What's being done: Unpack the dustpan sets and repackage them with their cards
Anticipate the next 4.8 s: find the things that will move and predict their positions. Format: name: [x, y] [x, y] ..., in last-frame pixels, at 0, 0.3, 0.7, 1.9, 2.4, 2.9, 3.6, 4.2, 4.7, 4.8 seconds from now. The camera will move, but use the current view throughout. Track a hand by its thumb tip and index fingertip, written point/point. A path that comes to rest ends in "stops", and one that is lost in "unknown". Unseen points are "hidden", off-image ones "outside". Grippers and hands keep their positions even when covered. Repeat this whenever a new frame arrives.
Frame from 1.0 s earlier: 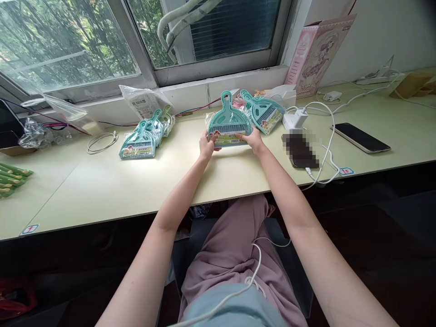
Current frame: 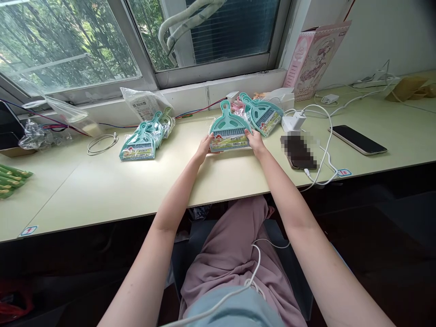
packaged teal dustpan set: [229, 132] [226, 132] [227, 131] [264, 115] hidden hidden [265, 116] stops
teal dustpan: [140, 143] [140, 143] [140, 143] [140, 143] [140, 143] [140, 143] [140, 143] [139, 144] [160, 142] [164, 142]
small teal hand brush: [140, 142] [140, 142] [140, 142] [140, 142] [140, 142] [140, 142] [140, 142] [140, 143] [160, 140] [162, 140]
colorful printed card: [138, 153] [138, 153] [138, 153] [138, 153] [138, 153] [138, 153] [138, 153] [138, 154] [161, 152] [165, 152]
clear plastic bag: [139, 145] [139, 145] [139, 145] [139, 145] [139, 145] [139, 145] [139, 145] [139, 146] [160, 144] [164, 144]
left hand: [217, 132]/[218, 136] [223, 141]/[216, 136] [222, 141]/[215, 135] [208, 133]/[213, 134] [210, 135]/[216, 135] [213, 138]/[216, 136] [212, 139]/[214, 137] [167, 150]/[153, 144] [187, 147]/[183, 136] [192, 148]/[189, 136]

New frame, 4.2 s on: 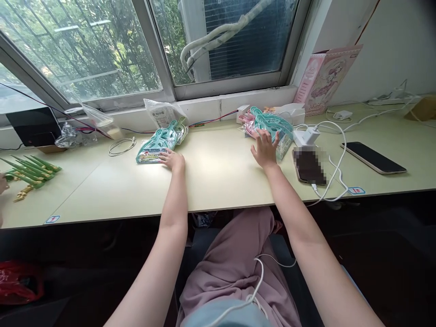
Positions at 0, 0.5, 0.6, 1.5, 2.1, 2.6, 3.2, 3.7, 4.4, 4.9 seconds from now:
teal dustpan: [155, 148] [173, 147] [177, 148] [209, 157] [215, 156] [222, 156] [214, 152] [224, 150] [233, 148] [232, 138]
small teal hand brush: [155, 147] [173, 146] [176, 146] [208, 155] [214, 154] [221, 154] [213, 150] [224, 149] [233, 146] [231, 137]
colorful printed card: [153, 157] [173, 157] [177, 157] [212, 163] [216, 163] [224, 163] [218, 157] [228, 156] [239, 153] [239, 144]
clear plastic bag: [155, 150] [173, 149] [177, 150] [209, 158] [215, 157] [222, 158] [215, 153] [226, 152] [234, 149] [232, 137]
left hand: [179, 155]/[167, 149] [197, 153]/[195, 143] [202, 154]/[200, 143] [202, 152]/[193, 146] [205, 148]/[199, 144] [217, 148]/[205, 140] [201, 147]/[189, 141] [215, 144]/[204, 136] [222, 149]/[220, 138] [221, 147]/[216, 135]
right hand: [253, 146]/[251, 132] [272, 143]/[270, 130] [271, 141]/[269, 130] [237, 155]/[230, 148] [225, 162]/[223, 159] [232, 159]/[232, 161] [231, 159]/[230, 162] [237, 153]/[239, 157] [245, 156]/[247, 154] [245, 141]/[245, 144]

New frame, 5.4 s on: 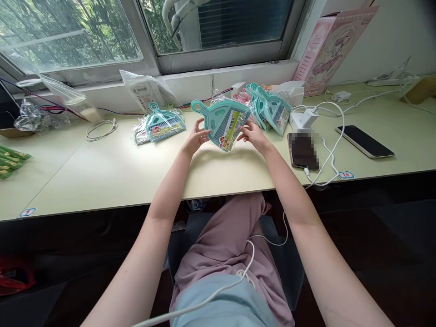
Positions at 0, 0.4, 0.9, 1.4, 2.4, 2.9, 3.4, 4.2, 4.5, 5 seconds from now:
teal dustpan: [224, 122] [228, 124] [237, 121] [232, 119] [223, 132] [238, 151] [216, 139] [213, 144] [209, 128] [236, 143]
small teal hand brush: [223, 121] [228, 122] [236, 119] [231, 117] [222, 131] [232, 148] [267, 131] [251, 145] [251, 133] [234, 141]
colorful printed card: [232, 129] [238, 129] [252, 126] [250, 123] [249, 138] stops
clear plastic bag: [223, 119] [224, 119] [188, 104] [190, 121] [184, 120] stops
left hand: [211, 131]/[206, 117] [213, 130]/[212, 121] [182, 125]/[179, 120] [204, 117]/[201, 113] [209, 120]/[210, 121] [230, 131]/[230, 138] [209, 127]/[209, 127] [207, 131]/[204, 132] [195, 119]/[195, 119] [232, 133]/[231, 128]
right hand: [236, 124]/[237, 123] [236, 128]/[241, 125] [246, 127]/[254, 124] [242, 125]/[248, 124] [255, 121]/[254, 114] [235, 128]/[236, 138] [270, 113]/[262, 125] [258, 135]/[257, 133] [254, 118]/[254, 116] [240, 127]/[239, 125]

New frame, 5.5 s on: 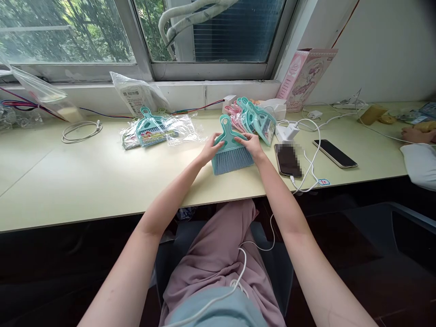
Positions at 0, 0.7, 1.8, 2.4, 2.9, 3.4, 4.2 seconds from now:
teal dustpan: [231, 151] [222, 143] [207, 134] [208, 135] [218, 138] [219, 137] [221, 135]
small teal hand brush: [230, 149] [221, 142] [206, 134] [208, 135] [217, 137] [218, 135] [220, 133]
colorful printed card: [248, 148] [248, 148] [239, 146] [245, 146] [249, 133] [233, 144] [234, 143]
left hand: [226, 141]/[224, 138] [215, 136]/[214, 133] [204, 135]/[198, 127] [206, 134]/[201, 126] [215, 138]/[209, 131] [217, 137]/[212, 133] [221, 146]/[212, 129]
right hand: [233, 138]/[236, 139] [246, 127]/[238, 134] [240, 152]/[239, 146] [235, 149]/[238, 145] [240, 136]/[244, 136] [231, 146]/[232, 147] [230, 141]/[233, 146]

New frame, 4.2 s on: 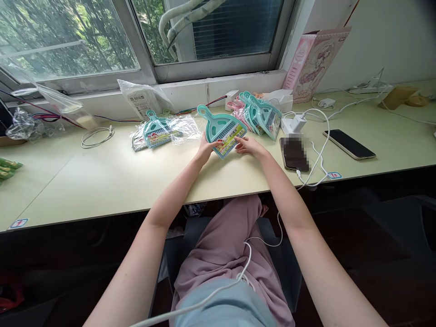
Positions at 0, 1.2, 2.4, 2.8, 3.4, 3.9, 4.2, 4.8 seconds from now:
teal dustpan: [223, 132] [227, 130] [228, 143] [227, 146] [228, 136] [230, 127] [221, 139] [229, 125]
small teal hand brush: [222, 130] [226, 128] [226, 142] [225, 145] [227, 134] [229, 124] [219, 137] [227, 122]
colorful printed card: [230, 140] [235, 136] [236, 143] [234, 146] [234, 138] [238, 133] [229, 142] [237, 131]
clear plastic bag: [184, 128] [184, 128] [194, 136] [195, 137] [208, 123] [198, 106] [203, 126] [219, 116]
left hand: [223, 143]/[214, 127] [215, 129]/[213, 125] [193, 142]/[196, 144] [190, 143]/[196, 142] [212, 140]/[216, 141] [173, 127]/[178, 121] [188, 120]/[202, 118] [207, 125]/[220, 127]
right hand: [233, 138]/[236, 142] [234, 137]/[237, 135] [237, 146]/[237, 142] [237, 148]/[236, 143] [235, 141]/[238, 136] [237, 136]/[240, 131] [230, 144]/[231, 139] [234, 133]/[238, 132]

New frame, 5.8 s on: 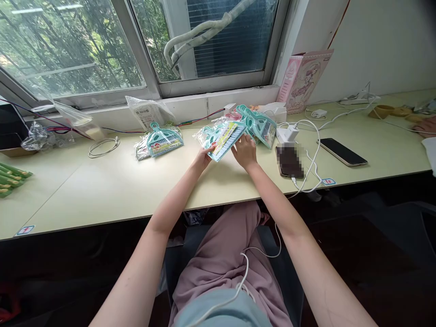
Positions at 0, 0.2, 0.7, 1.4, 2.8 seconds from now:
teal dustpan: [223, 138] [224, 137] [222, 139] [221, 139] [235, 130]
small teal hand brush: [222, 137] [223, 136] [221, 138] [219, 137] [233, 127]
colorful printed card: [224, 141] [225, 138] [223, 140] [223, 141] [241, 138]
clear plastic bag: [218, 134] [219, 133] [217, 135] [220, 132] [232, 126]
left hand: [215, 147]/[216, 142] [216, 147]/[217, 141] [213, 147]/[214, 142] [216, 145]/[210, 139] [226, 144]/[223, 138]
right hand: [231, 143]/[229, 142] [235, 143]/[232, 142] [238, 144]/[241, 137] [234, 137]/[235, 135] [237, 137]/[242, 140]

